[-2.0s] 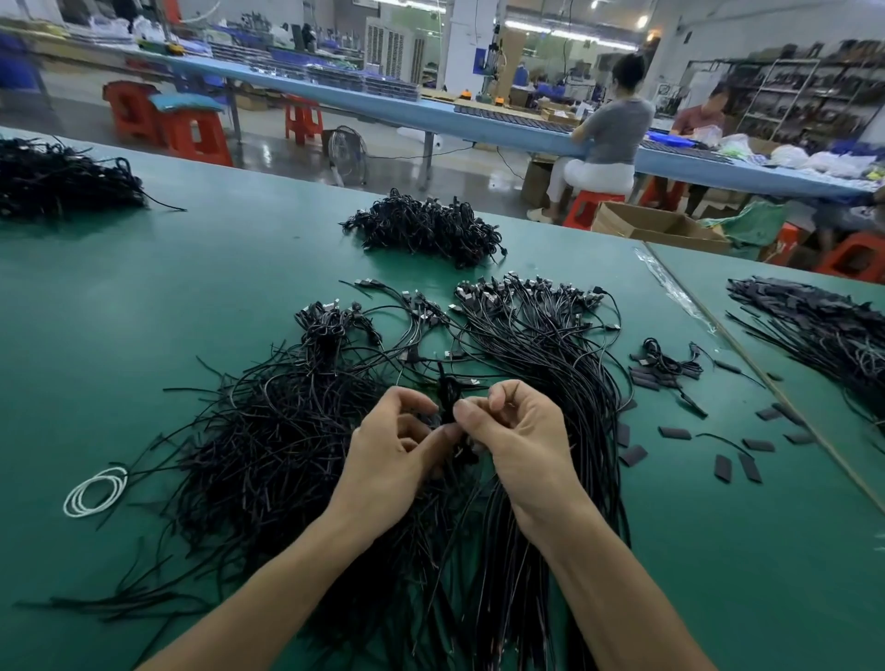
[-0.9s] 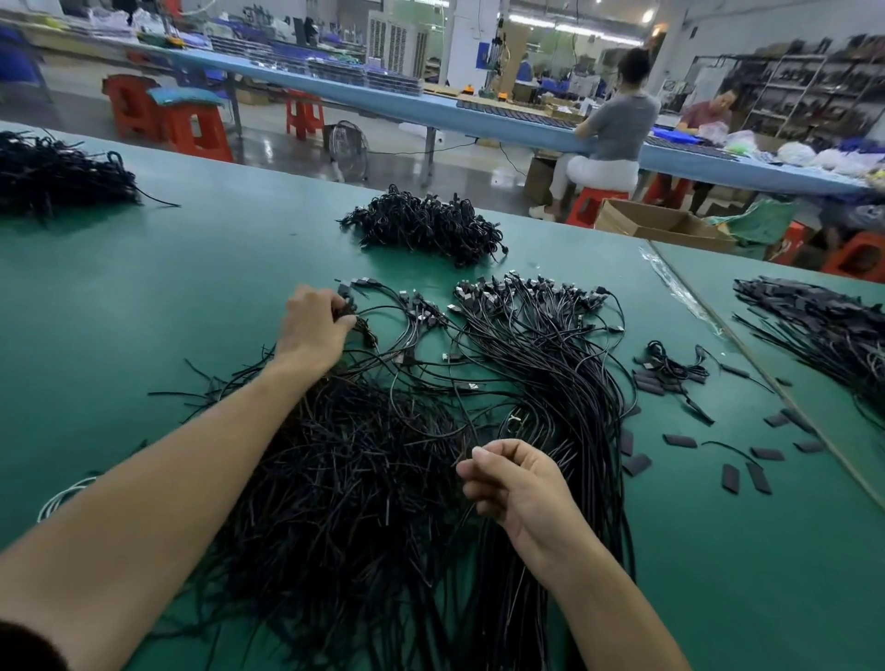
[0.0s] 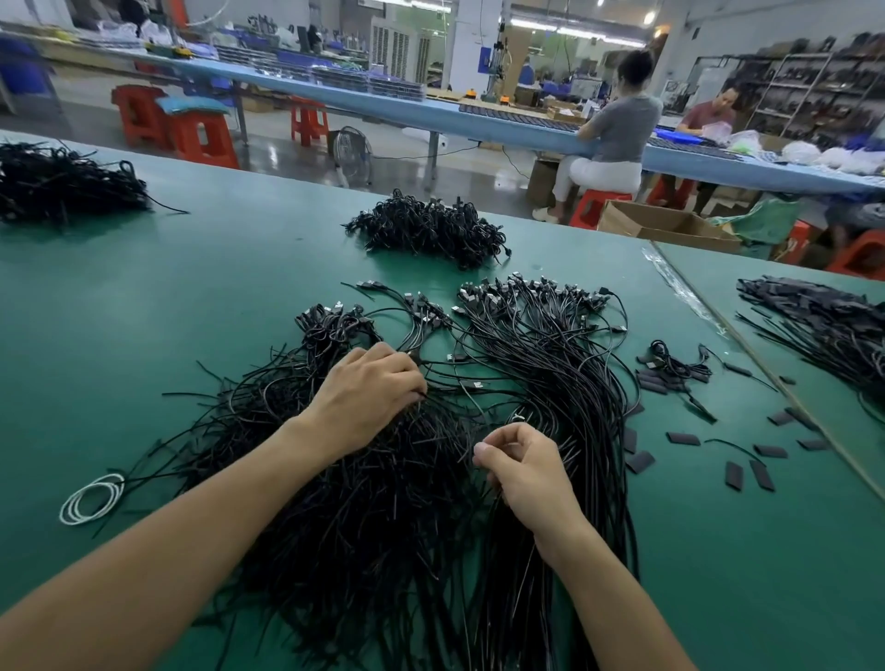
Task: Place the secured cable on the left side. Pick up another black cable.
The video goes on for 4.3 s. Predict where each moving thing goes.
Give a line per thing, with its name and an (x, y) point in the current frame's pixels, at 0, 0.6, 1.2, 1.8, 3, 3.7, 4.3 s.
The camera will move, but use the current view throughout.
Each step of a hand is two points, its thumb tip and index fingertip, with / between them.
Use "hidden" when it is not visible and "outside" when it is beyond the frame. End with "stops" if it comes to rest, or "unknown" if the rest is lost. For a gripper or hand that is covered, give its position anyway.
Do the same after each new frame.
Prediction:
black USB cable: (463, 390) (476, 383) (505, 320) (451, 434) (410, 403) (394, 408) (404, 467)
left hand: (425, 394)/(428, 387) (419, 368)/(410, 395) (429, 360)/(448, 402) (462, 375)/(485, 426) (407, 339)/(436, 334) (388, 338)/(441, 349) (450, 410)/(440, 493)
right hand: (475, 444)/(479, 441) (522, 393)/(529, 429) (571, 351)/(529, 371) (445, 441)/(443, 478) (426, 427)/(424, 451) (421, 433)/(423, 455) (435, 435)/(459, 440)

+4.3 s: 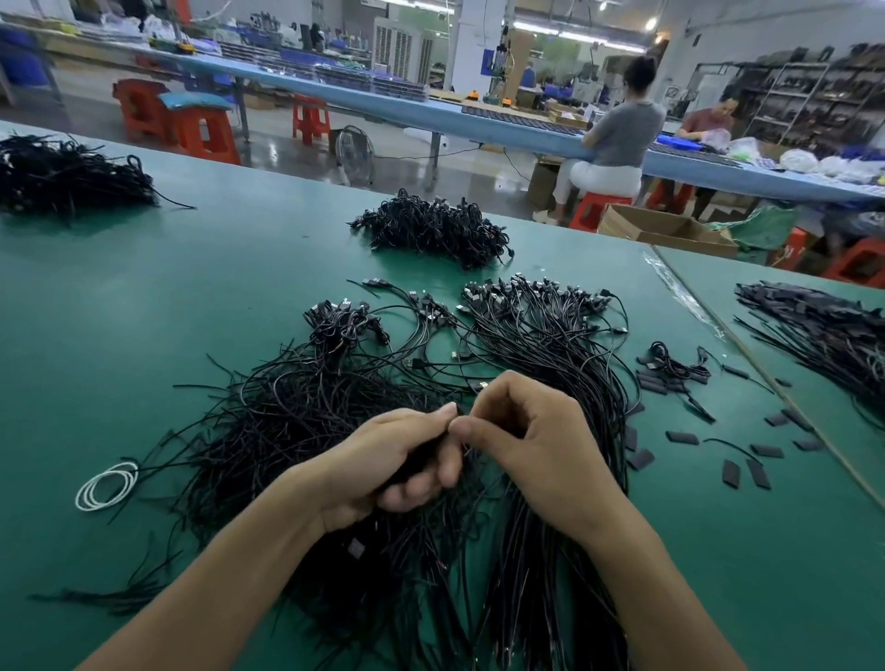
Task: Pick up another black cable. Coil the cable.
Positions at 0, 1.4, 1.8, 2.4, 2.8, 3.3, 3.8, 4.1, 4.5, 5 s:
black USB cable: (418, 457) (377, 413) (387, 405) (432, 425) (427, 419) (420, 434) (441, 479) (435, 497) (442, 490) (472, 416)
thin black cable tie: hidden hidden hidden (455, 404) (445, 397) (422, 411) hidden hidden hidden (479, 428)
left hand: (462, 403)/(452, 482) (380, 357)/(380, 419) (375, 360)/(395, 425) (424, 374)/(481, 392) (415, 364)/(465, 382) (420, 370)/(421, 436) (485, 480)/(462, 488) (472, 561)/(453, 530) (471, 544)/(474, 515) (479, 430)/(483, 398)
right hand: (447, 427)/(471, 432) (459, 473)/(478, 481) (466, 468)/(466, 474) (447, 424)/(423, 412) (445, 421)/(431, 415) (432, 457)/(427, 458) (436, 460)/(440, 467) (431, 476)/(427, 482) (443, 468)/(430, 460) (478, 415)/(490, 411)

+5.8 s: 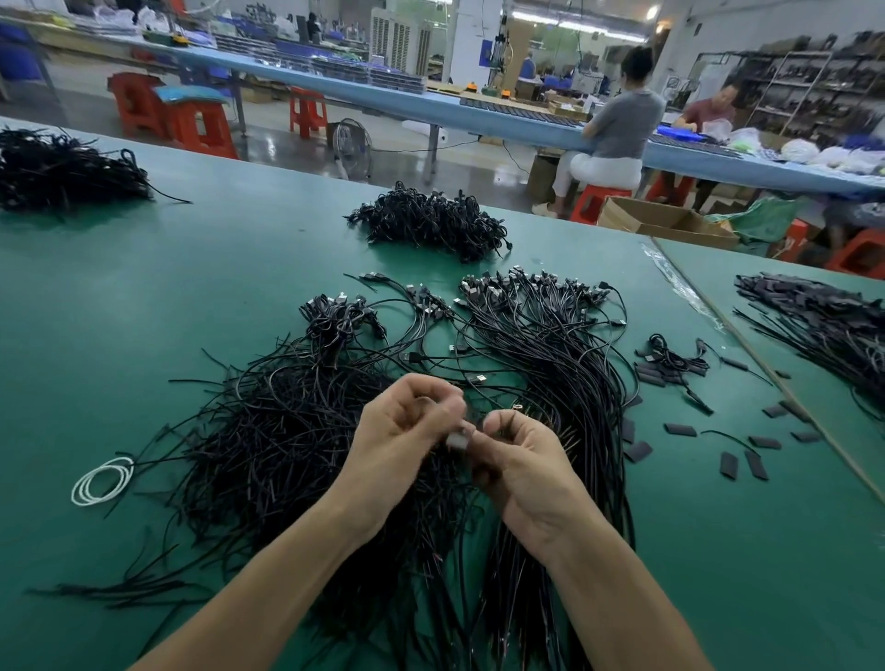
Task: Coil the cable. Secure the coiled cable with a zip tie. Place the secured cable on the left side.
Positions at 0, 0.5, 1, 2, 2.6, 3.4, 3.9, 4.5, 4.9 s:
black USB cable: (454, 436) (458, 416) (450, 416) (423, 393) (351, 308) hidden hidden hidden hidden
black USB cable: hidden hidden hidden hidden (503, 412) (460, 346) (448, 397) (471, 384) (432, 412)
left hand: (462, 399)/(465, 398) (471, 435)/(449, 414) (402, 360)/(467, 391) (438, 399)/(433, 364) (350, 306)/(353, 283) (344, 303)/(323, 338) (453, 390)/(433, 400) (458, 366)/(430, 438) (454, 387)/(471, 426)
right hand: (457, 431)/(482, 428) (460, 421)/(484, 418) (447, 429)/(478, 429) (451, 430)/(461, 428) (499, 405)/(496, 415) (607, 394)/(597, 419) (439, 425)/(434, 359) (491, 374)/(474, 399) (440, 435)/(447, 464)

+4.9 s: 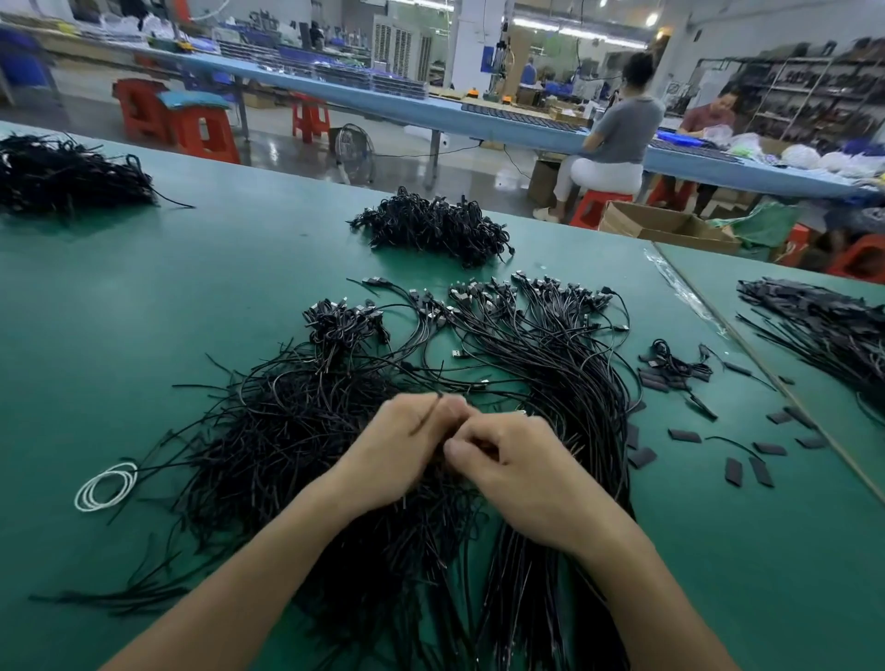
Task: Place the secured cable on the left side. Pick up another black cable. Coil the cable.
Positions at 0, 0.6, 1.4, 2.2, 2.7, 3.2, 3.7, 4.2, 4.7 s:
black USB cable: (437, 418) (418, 409) (416, 410) (426, 481) (425, 476) (392, 418) (390, 400) (398, 403) (432, 437)
thin black cable tie: hidden hidden hidden hidden hidden hidden hidden (477, 469) (429, 410)
left hand: (459, 393)/(476, 432) (412, 343)/(465, 352) (419, 333)/(465, 352) (479, 417)/(439, 475) (461, 398)/(492, 479) (389, 376)/(400, 440) (379, 352)/(406, 416) (393, 379)/(402, 403) (444, 403)/(476, 400)
right hand: (446, 441)/(452, 471) (440, 432)/(432, 461) (440, 431)/(431, 457) (464, 442)/(479, 441) (440, 423)/(452, 422) (488, 407)/(481, 422) (464, 484)/(461, 493) (478, 478)/(477, 460) (448, 427)/(438, 402)

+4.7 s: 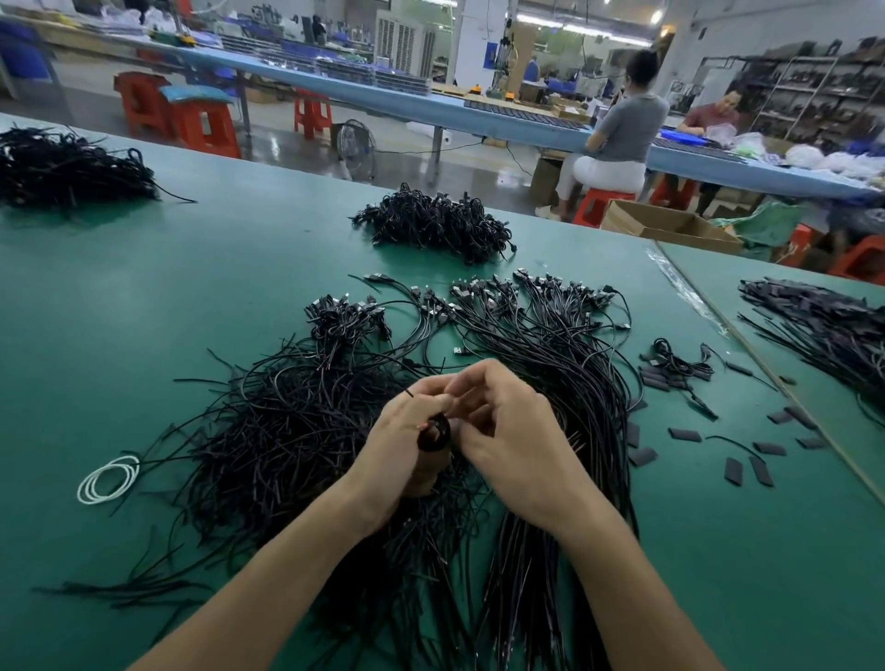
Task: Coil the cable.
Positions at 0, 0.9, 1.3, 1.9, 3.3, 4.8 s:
black USB cable: (434, 433) (425, 419) (426, 428) (426, 482) (437, 482) (466, 436)
thin black cable tie: (431, 407) (440, 401) (428, 422) hidden hidden (478, 433)
left hand: (447, 400)/(478, 397) (410, 379)/(463, 396) (423, 381)/(450, 439) (466, 413)/(442, 482) (462, 503)/(476, 489) (488, 461)/(467, 416)
right hand: (450, 424)/(441, 398) (454, 420)/(433, 416) (448, 479)/(437, 469) (440, 461)/(440, 472) (481, 498)/(443, 465) (476, 429)/(518, 430)

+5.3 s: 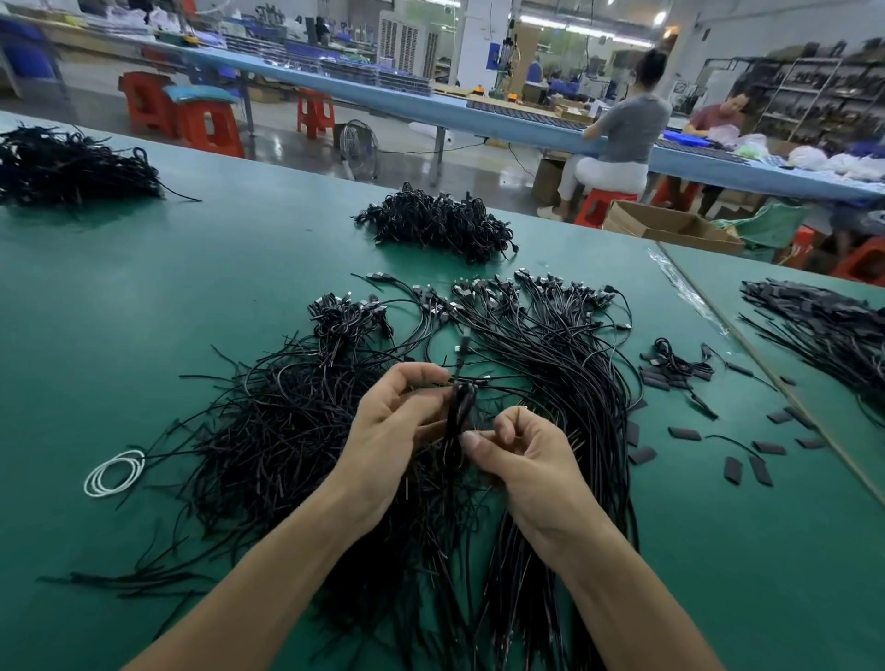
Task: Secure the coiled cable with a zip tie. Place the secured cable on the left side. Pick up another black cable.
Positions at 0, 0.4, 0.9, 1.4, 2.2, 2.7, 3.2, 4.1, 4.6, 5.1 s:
black USB cable: (459, 418) (467, 423) (464, 421) (393, 310) hidden hidden hidden hidden hidden hidden
black USB cable: hidden hidden hidden hidden (465, 378) (467, 395) (518, 407) (513, 338) (443, 417) (474, 420)
left hand: (438, 394)/(451, 385) (493, 445)/(452, 411) (443, 403)/(464, 401) (411, 320)/(404, 303) (443, 361)/(451, 354) (455, 346)/(458, 360) (497, 382)/(461, 398) (484, 387)/(464, 436) (429, 322)/(463, 328) (485, 383)/(492, 445)
right hand: (459, 443)/(505, 441) (478, 424)/(516, 425) (467, 429)/(500, 438) (504, 448)/(502, 447) (547, 438)/(544, 436) (481, 403)/(487, 424) (570, 412)/(569, 402) (569, 362)/(544, 376) (457, 448)/(451, 473) (490, 394)/(485, 422)

